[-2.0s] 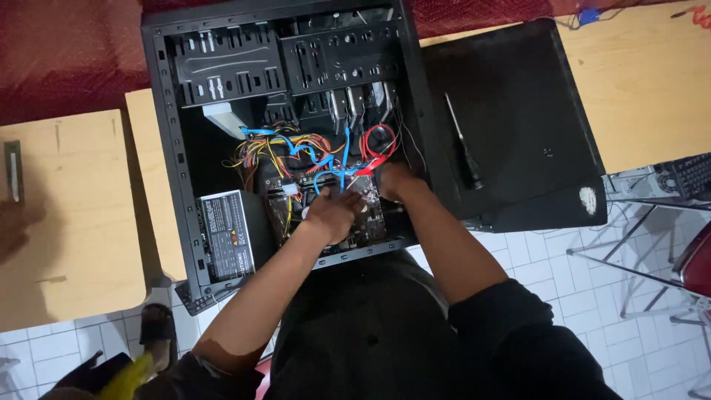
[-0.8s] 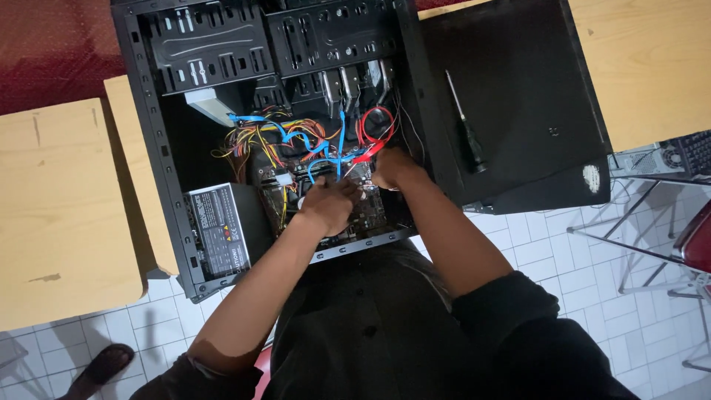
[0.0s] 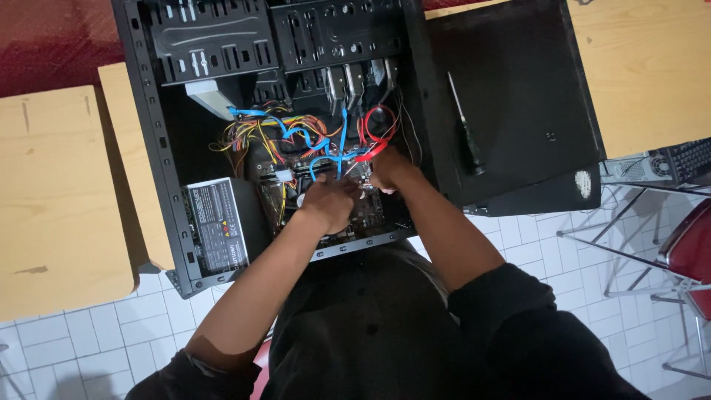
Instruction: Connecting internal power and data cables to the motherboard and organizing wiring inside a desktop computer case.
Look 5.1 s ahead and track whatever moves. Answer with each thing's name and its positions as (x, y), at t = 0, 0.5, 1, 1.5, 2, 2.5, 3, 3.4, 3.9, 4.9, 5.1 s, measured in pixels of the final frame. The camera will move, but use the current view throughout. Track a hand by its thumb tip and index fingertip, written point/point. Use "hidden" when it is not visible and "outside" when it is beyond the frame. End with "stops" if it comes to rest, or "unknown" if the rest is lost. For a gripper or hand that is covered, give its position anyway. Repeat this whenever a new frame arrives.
left hand: (350, 216)/(347, 205) (352, 215)/(344, 209) (348, 215)/(347, 205) (350, 215)/(348, 205) (350, 215)/(347, 204) (348, 210)/(352, 203) (369, 198)/(380, 180) (378, 197)/(383, 178) (371, 192)/(373, 172) (381, 189)/(373, 184) (369, 176)/(364, 173)
right hand: (376, 189)/(381, 177) (378, 180)/(379, 178) (378, 178)/(378, 179) (373, 186)/(376, 182) (408, 200)/(409, 204) (403, 212)/(407, 216) (385, 188)/(374, 178) (380, 195)/(377, 187) (383, 189)/(374, 185) (465, 180)/(461, 173) (414, 197)/(409, 196)

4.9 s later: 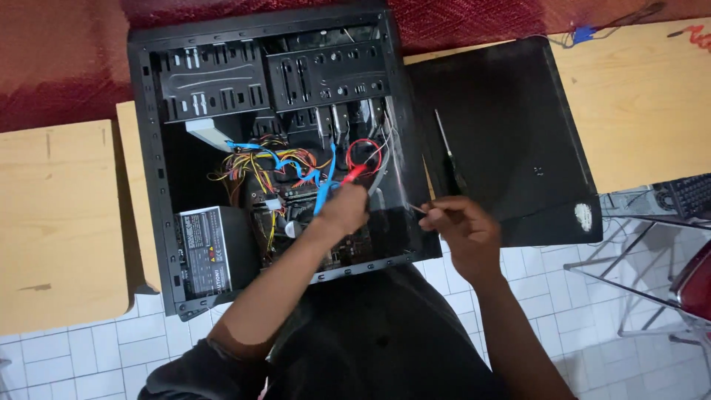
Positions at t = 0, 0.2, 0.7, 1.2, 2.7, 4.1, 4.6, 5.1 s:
thin front-panel connector wires: (389, 167) (386, 167) (383, 160) (382, 165) (383, 163) (384, 170) (389, 176) (390, 186)
left hand: (367, 219)/(360, 213) (356, 206)/(353, 203) (337, 206)/(341, 207) (337, 205)/(339, 210) (336, 203)/(336, 206) (342, 203)/(345, 209) (358, 239)/(362, 221) (218, 261)/(150, 248)
right hand: (433, 214)/(430, 207) (388, 228)/(385, 227) (384, 224)/(392, 222) (380, 217)/(378, 208) (373, 222)/(373, 212) (367, 213)/(369, 211) (399, 229)/(395, 220) (429, 240)/(440, 210)

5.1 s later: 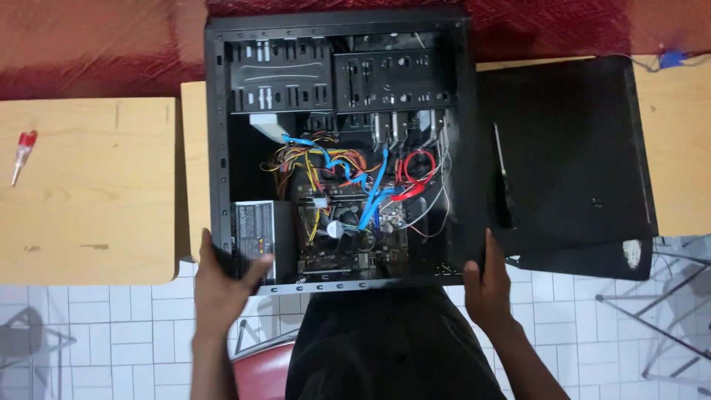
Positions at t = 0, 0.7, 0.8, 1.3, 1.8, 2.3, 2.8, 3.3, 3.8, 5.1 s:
black desktop computer case: (344, 156) (349, 158) (351, 158) (348, 160) (349, 159) (348, 160) (352, 158) (350, 160) (353, 164) (360, 156)
blue SATA cable: (374, 193) (374, 193) (374, 193) (374, 193) (374, 193) (374, 193) (374, 193) (374, 193) (374, 193) (359, 195)
left hand: (264, 256)/(202, 232) (343, 202)/(325, 170) (352, 208)/(335, 173) (321, 188)/(309, 130) (277, 130)/(275, 93) (289, 123)/(289, 87) (278, 115)/(292, 94) (286, 111)/(291, 89) (282, 113)/(289, 87) (301, 142)/(303, 131)
right hand: (472, 264)/(487, 234) (476, 261)/(489, 230) (474, 260)/(489, 230) (475, 262)/(487, 231) (475, 262)/(487, 231) (476, 262)/(488, 233) (482, 261)/(493, 233) (469, 247)/(491, 228) (398, 234)/(393, 233) (385, 216)/(377, 207)

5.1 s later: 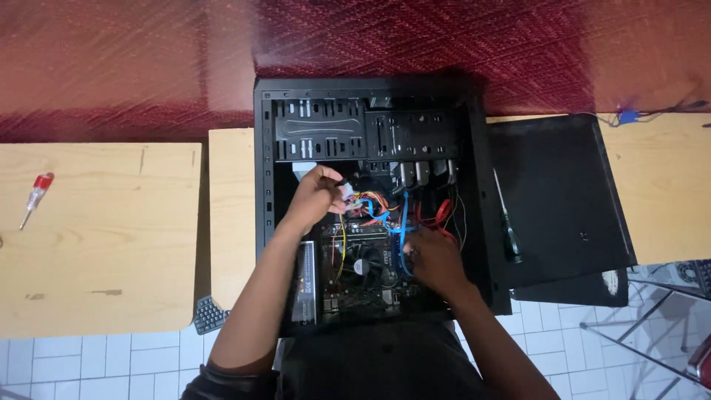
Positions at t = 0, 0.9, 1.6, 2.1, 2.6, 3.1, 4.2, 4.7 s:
blue SATA cable: (403, 239) (401, 213) stops
kinked blue SATA cable: (371, 209) (360, 199) (345, 170) stops
multicolored power cable bundle: (353, 203) (347, 203) (341, 205) (327, 202) (329, 204) (330, 206) (323, 205) (328, 205)
left hand: (338, 190)/(338, 180) (339, 212)/(337, 196) (312, 248)/(323, 237) (311, 309)/(320, 290) (342, 275)/(343, 280) (338, 262)/(334, 268) (363, 280)/(330, 259) (358, 272)/(338, 258)
right hand: (413, 255)/(405, 247) (363, 196)/(358, 184) (324, 221)/(332, 212) (315, 216)/(315, 214) (345, 224)/(342, 220) (341, 231)/(325, 229) (325, 223)/(324, 224) (327, 231)/(332, 233)

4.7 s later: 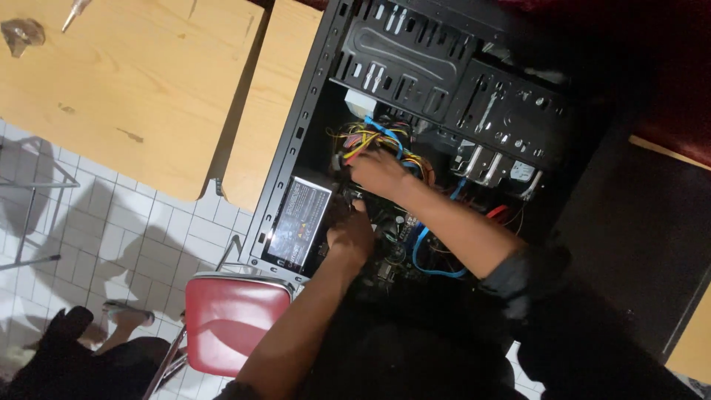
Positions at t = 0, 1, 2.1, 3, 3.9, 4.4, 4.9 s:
kinked blue SATA cable: (392, 138) (392, 138) (392, 138) (392, 138) (392, 138) (392, 138) (413, 158)
multicolored power cable bundle: (370, 144) (374, 152) (371, 145) (375, 147) (387, 145) (387, 142) (394, 155)
left hand: (367, 227)/(354, 204) (353, 239)/(351, 231) (353, 196)/(345, 175) (340, 156)/(337, 156) (396, 171)/(400, 160) (396, 179)/(403, 154) (382, 145)/(380, 151)
right hand: (355, 172)/(359, 176) (385, 184)/(382, 176) (365, 185)/(369, 168) (366, 179)/(364, 169) (401, 196)/(408, 170) (406, 189)/(405, 195) (410, 192)/(406, 201)

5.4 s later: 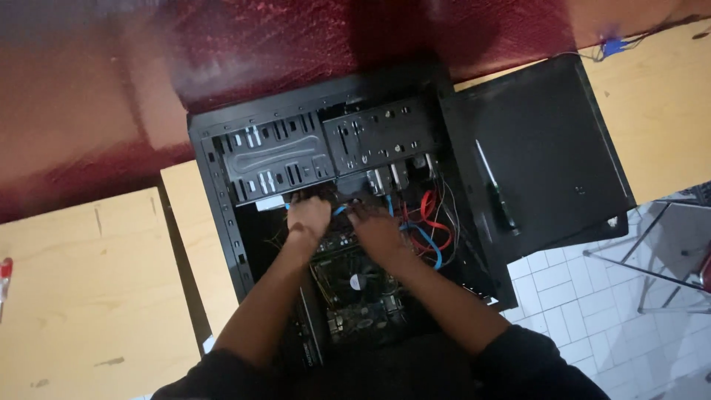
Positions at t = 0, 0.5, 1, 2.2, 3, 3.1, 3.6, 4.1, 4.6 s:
blue SATA cable: (419, 232) (419, 232) (394, 257) (424, 256) (381, 241) (374, 244) (349, 202) (389, 214) (370, 202)
kinked blue SATA cable: (339, 209) (330, 210) (353, 220) stops
multicolored power cable bundle: (330, 213) (329, 214) (308, 224) (311, 221) (311, 221) (311, 221) (303, 217) stops
left hand: (318, 211)/(321, 220) (329, 213)/(324, 214) (351, 227)/(354, 231) (423, 286)/(435, 246) (359, 254)/(371, 246) (348, 251)/(356, 241) (341, 201)/(346, 199) (344, 214)/(344, 214) (339, 240)/(334, 239)
right hand: (356, 226)/(349, 211) (357, 228)/(354, 226) (404, 239)/(391, 229) (431, 259)/(438, 244) (376, 270)/(378, 261) (379, 263)/(380, 254) (365, 206)/(363, 202) (352, 207)/(352, 217) (353, 217)/(358, 217)

